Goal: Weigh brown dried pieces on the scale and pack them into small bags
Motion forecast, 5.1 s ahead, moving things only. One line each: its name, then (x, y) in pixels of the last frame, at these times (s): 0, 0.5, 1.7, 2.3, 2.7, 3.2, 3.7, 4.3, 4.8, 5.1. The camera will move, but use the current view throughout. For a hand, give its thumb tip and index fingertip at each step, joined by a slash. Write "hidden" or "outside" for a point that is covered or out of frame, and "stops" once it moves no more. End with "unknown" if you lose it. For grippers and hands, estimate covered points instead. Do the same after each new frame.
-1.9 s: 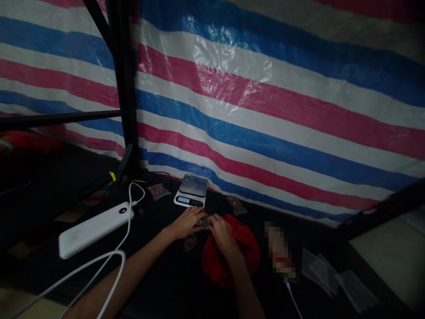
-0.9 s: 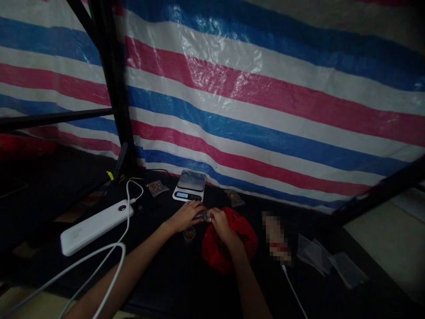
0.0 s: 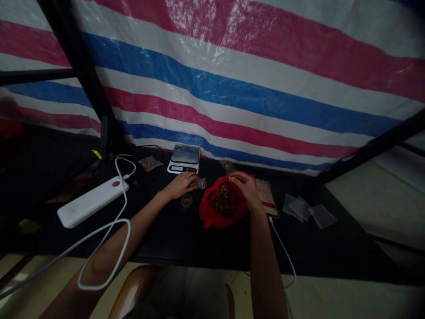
small clear zip bag of brown pieces: (200, 183) (200, 183) (197, 188) (197, 188) (197, 188) (196, 181) (189, 151) (182, 155) stops
left hand: (198, 188)/(201, 180) (198, 188)/(201, 180) (201, 196)/(204, 183) (201, 196)/(203, 184) (201, 197)/(203, 184) (201, 186)/(203, 177) (193, 156)/(194, 147) (168, 161)/(172, 159) (168, 169)/(171, 166) (171, 170)/(174, 167)
right hand: (230, 179)/(228, 177) (223, 193)/(220, 190) (202, 190)/(199, 189) (200, 190)/(199, 190) (200, 191)/(199, 189) (219, 189)/(217, 187) (222, 193)/(219, 195) (224, 188)/(221, 188) (221, 187)/(217, 187) (217, 189)/(213, 191)

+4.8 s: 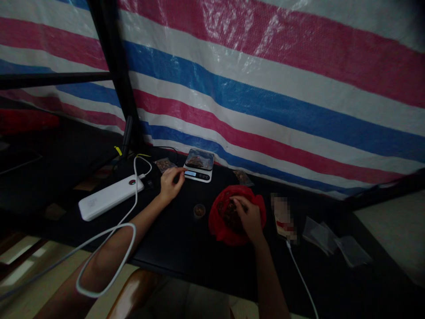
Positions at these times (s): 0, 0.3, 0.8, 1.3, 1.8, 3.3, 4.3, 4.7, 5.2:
small clear zip bag of brown pieces: (199, 160) (199, 160) (199, 160) (198, 161) (199, 161) (199, 189) (201, 190) stops
left hand: (183, 174)/(187, 171) (186, 175)/(189, 172) (186, 173)/(189, 171) (188, 173)/(192, 171) (189, 173)/(192, 171) (200, 178)/(202, 179) (198, 178)/(200, 177) (201, 180)/(203, 180) (201, 180)/(202, 182)
right hand: (236, 200)/(231, 199) (233, 203)/(227, 203) (223, 198)/(214, 197) (203, 171)/(206, 169) (209, 164)/(208, 165) (213, 183)/(212, 182) stops

